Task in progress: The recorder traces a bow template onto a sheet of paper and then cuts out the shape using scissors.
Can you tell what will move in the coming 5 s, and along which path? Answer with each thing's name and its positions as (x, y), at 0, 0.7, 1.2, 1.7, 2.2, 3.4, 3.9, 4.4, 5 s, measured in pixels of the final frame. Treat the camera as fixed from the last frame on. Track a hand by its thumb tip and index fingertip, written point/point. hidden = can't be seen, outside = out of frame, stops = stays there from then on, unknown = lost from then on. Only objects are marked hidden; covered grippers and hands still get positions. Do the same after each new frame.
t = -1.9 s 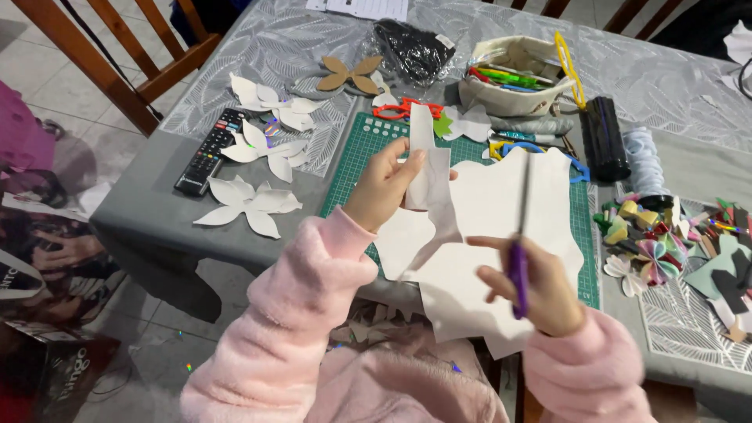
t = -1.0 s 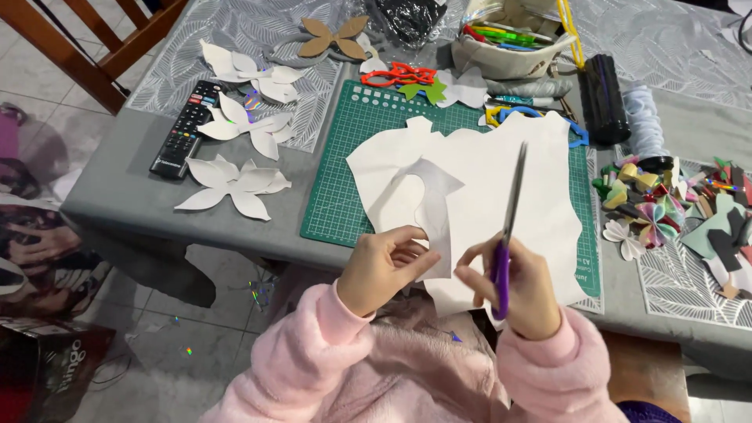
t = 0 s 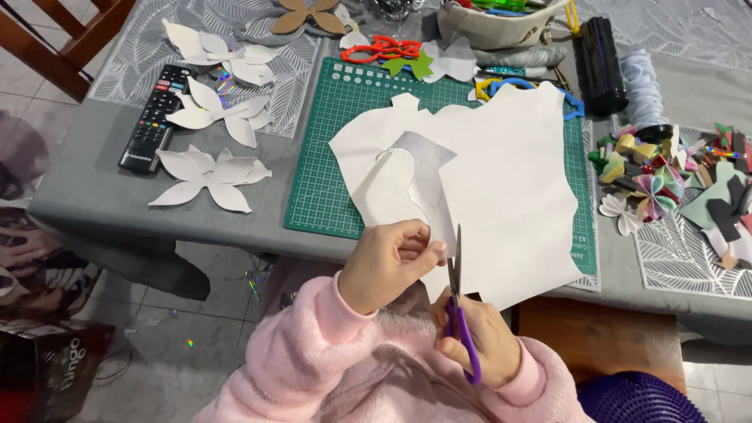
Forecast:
purple-handled scissors: (456, 301) (457, 296) (459, 298) (459, 298) (457, 294) (450, 295) (447, 291) (445, 289) (442, 296)
paper strip with traced bow outline: (429, 188) (433, 189) (433, 191) (435, 193) (430, 191) (423, 202) (422, 198) (416, 197) (405, 203)
left hand: (442, 247)/(436, 254) (447, 252)/(443, 258) (447, 256)/(441, 262) (449, 256)/(444, 263) (444, 253)/(443, 255) (422, 286)/(413, 256) unknown

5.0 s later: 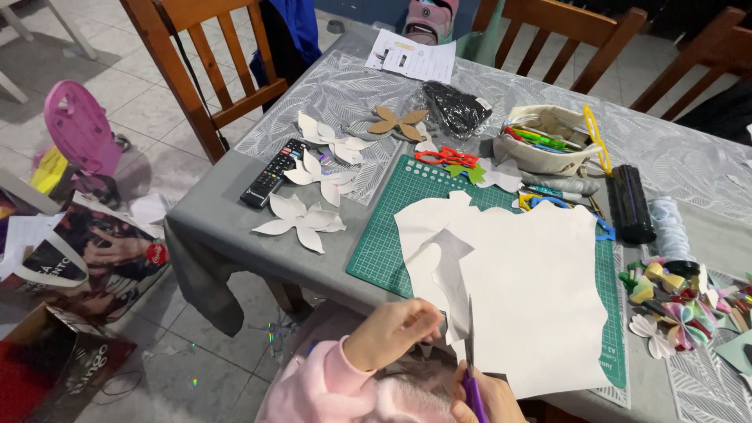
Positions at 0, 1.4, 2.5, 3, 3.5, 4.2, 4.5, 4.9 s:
purple-handled scissors: (471, 369) (472, 348) (469, 342) (469, 344) (471, 346) stops
paper strip with traced bow outline: (451, 276) (448, 254) (445, 255) (445, 259) stops
left hand: (438, 318)/(434, 313) (462, 311)/(448, 276) (461, 305)/(448, 270) (465, 307)/(451, 283) (464, 310)/(450, 283) (460, 307)/(444, 277) (460, 310)/(446, 262) (459, 312)/(442, 257)
right hand: (454, 409)/(461, 392) (455, 387)/(461, 379) (466, 388)/(456, 372) (459, 384)/(448, 370) (463, 385)/(455, 377) (460, 388)/(459, 382) (463, 388)/(459, 374) (467, 393)/(464, 383)

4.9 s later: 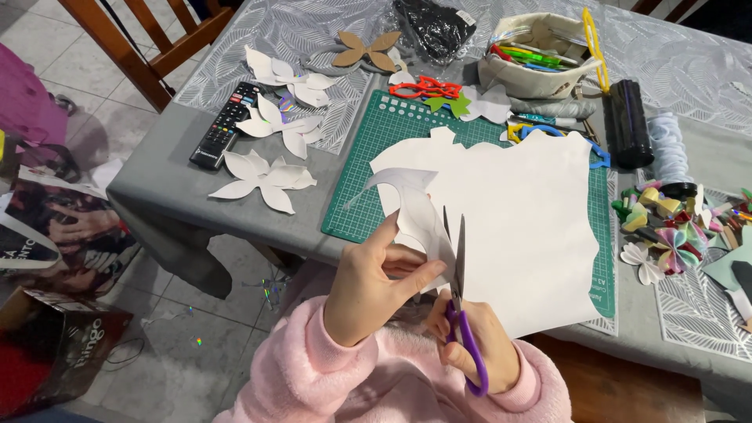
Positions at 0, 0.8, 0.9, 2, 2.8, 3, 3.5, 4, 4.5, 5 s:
purple-handled scissors: (456, 304) (460, 307) (460, 307) (462, 313) (465, 316) (466, 316) (467, 316) (472, 317) stops
paper strip with traced bow outline: (419, 213) (429, 214) (429, 214) (431, 218) (438, 223) (441, 224) (448, 227) (452, 228) (459, 231) (463, 235)
left hand: (440, 267)/(418, 206) (440, 270)/(414, 202) (441, 271)/(415, 202) (438, 274)/(417, 210) (439, 276)/(427, 212) (440, 278)/(430, 213) (443, 282)/(438, 216) (443, 286)/(441, 216) (444, 285)/(448, 221) (446, 290)/(455, 223)
right hand: (452, 353)/(450, 336) (455, 361)/(452, 336) (455, 361)/(452, 336) (449, 365)/(461, 347) (456, 368)/(465, 346) (457, 368)/(470, 349) (464, 371)/(466, 345) (467, 371)/(478, 350) (473, 375)/(482, 350) (475, 374)/(483, 349)

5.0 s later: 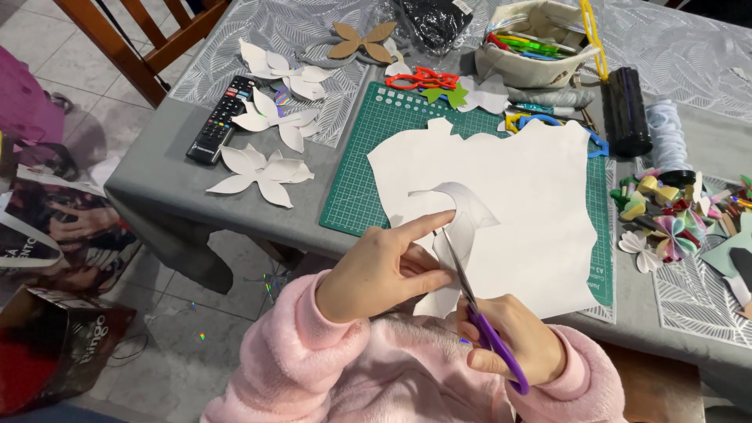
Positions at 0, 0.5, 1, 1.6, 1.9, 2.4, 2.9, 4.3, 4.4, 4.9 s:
paper strip with traced bow outline: (462, 227) (462, 228) (466, 230) (454, 222) (450, 224) (448, 215) (454, 220) (442, 210) (437, 209) (440, 216)
left hand: (445, 282)/(454, 215) (445, 283)/(455, 215) (447, 286)/(457, 218) (442, 276)/(446, 224) (442, 275)/(440, 219) (449, 269)/(441, 209) (454, 276)/(446, 213) (450, 258)/(439, 212) (449, 258)/(438, 217) (456, 264)/(445, 197)
right hand: (474, 366)/(483, 341) (469, 365)/(487, 343) (464, 366)/(484, 345) (458, 366)/(470, 345) (453, 358)/(465, 343) (457, 358)/(463, 342) (457, 359)/(457, 336) (448, 351)/(458, 334) (449, 351)/(453, 334) (453, 352)/(433, 300)

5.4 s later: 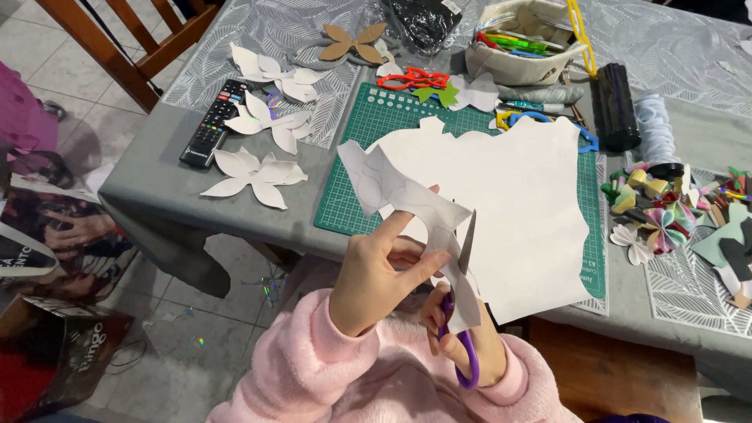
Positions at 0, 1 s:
right hand: (448, 344)/(436, 314) (453, 344)/(443, 339)

